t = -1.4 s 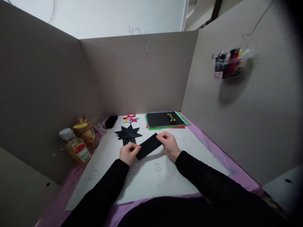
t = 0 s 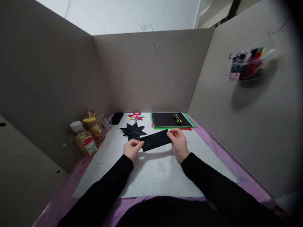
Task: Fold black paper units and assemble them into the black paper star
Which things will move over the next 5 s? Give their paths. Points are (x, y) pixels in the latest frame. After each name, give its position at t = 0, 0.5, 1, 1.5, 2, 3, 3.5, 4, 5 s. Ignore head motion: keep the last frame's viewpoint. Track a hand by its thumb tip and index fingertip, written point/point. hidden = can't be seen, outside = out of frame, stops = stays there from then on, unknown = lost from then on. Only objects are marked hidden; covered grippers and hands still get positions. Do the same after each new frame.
black square paper sheet: (156, 140) (157, 141) (156, 141) (155, 140) (149, 149) (148, 150) (151, 150) stops
left hand: (144, 141)/(140, 145) (143, 142)/(139, 145) (143, 142)/(138, 145) (143, 142)/(138, 145) (138, 148)/(134, 146) (143, 151)/(148, 146) (142, 151)/(149, 145) unknown
right hand: (168, 132)/(171, 131) (168, 133)/(171, 132) (168, 133)/(171, 132) (168, 133)/(171, 131) (160, 143)/(162, 140) (148, 159)/(147, 152) (157, 166)/(155, 155) (138, 173)/(139, 159) (162, 147)/(160, 143)

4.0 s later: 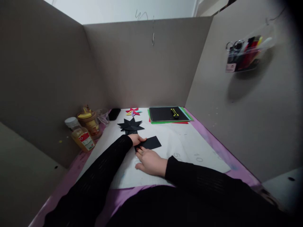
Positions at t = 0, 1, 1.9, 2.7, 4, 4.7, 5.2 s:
black square paper sheet: (149, 143) (150, 143) (150, 143) (150, 142) (148, 143) (151, 143) (151, 135)
right hand: (136, 166)/(136, 153) (159, 141)/(157, 137) (160, 139)/(158, 135) (158, 151)/(152, 148) (155, 143)/(156, 125) (159, 134)/(158, 127) (162, 130)/(162, 125)

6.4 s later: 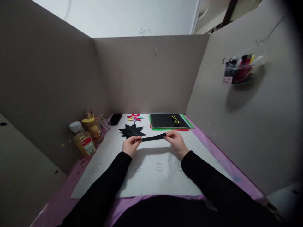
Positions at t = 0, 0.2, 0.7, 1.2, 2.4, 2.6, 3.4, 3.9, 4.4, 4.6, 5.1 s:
black square paper sheet: (153, 137) (153, 136) (153, 136) (155, 141) (151, 146) (153, 147) (152, 146) (152, 144) stops
left hand: (141, 140)/(141, 139) (141, 140)/(139, 140) (139, 141)/(139, 143) (149, 147)/(147, 140) (142, 148)/(143, 136) (147, 154)/(152, 149) (148, 158)/(152, 157) (147, 160)/(155, 158) (147, 161)/(155, 159) (148, 160)/(154, 160) (156, 159)/(158, 150)
right hand: (165, 137)/(168, 137) (165, 137)/(167, 137) (165, 137)/(167, 137) (162, 140)/(161, 139) (161, 157)/(148, 155) (163, 156)/(151, 151) (164, 153)/(155, 151) (163, 152)/(161, 153) (157, 144)/(159, 146) stops

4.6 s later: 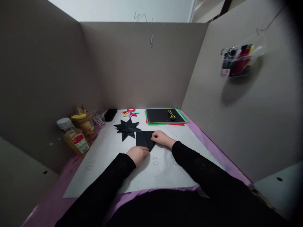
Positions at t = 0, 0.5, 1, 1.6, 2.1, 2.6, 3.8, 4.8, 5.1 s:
left hand: (144, 156)/(150, 155) (152, 154)/(153, 146) (151, 155)/(153, 146) (147, 156)/(152, 154) (144, 151)/(150, 149) (145, 155)/(152, 155) (144, 152)/(152, 146) stops

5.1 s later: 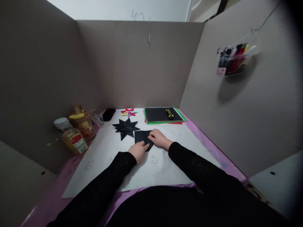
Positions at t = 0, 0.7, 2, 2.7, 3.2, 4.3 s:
left hand: (144, 152)/(150, 145) (144, 152)/(150, 145) (146, 153)/(150, 152) (147, 156)/(152, 150) (149, 158)/(152, 151) (148, 155)/(152, 152)
right hand: (150, 136)/(150, 138) (158, 145)/(155, 142) (151, 141)/(149, 137) (150, 138)/(150, 140) (150, 138)/(150, 140) (152, 144)/(148, 143)

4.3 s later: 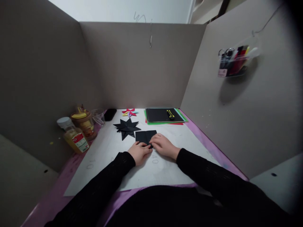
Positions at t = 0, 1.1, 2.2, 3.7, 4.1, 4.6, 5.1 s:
left hand: (149, 155)/(153, 152) (149, 157)/(152, 152) (148, 159)/(152, 152) (142, 150)/(146, 150) (147, 153)/(150, 150) (148, 152)/(148, 152) (144, 152)/(144, 153)
right hand: (152, 144)/(148, 143) (153, 148)/(149, 140) (154, 146)/(151, 137) (158, 152)/(152, 148) (162, 153)/(155, 151) stops

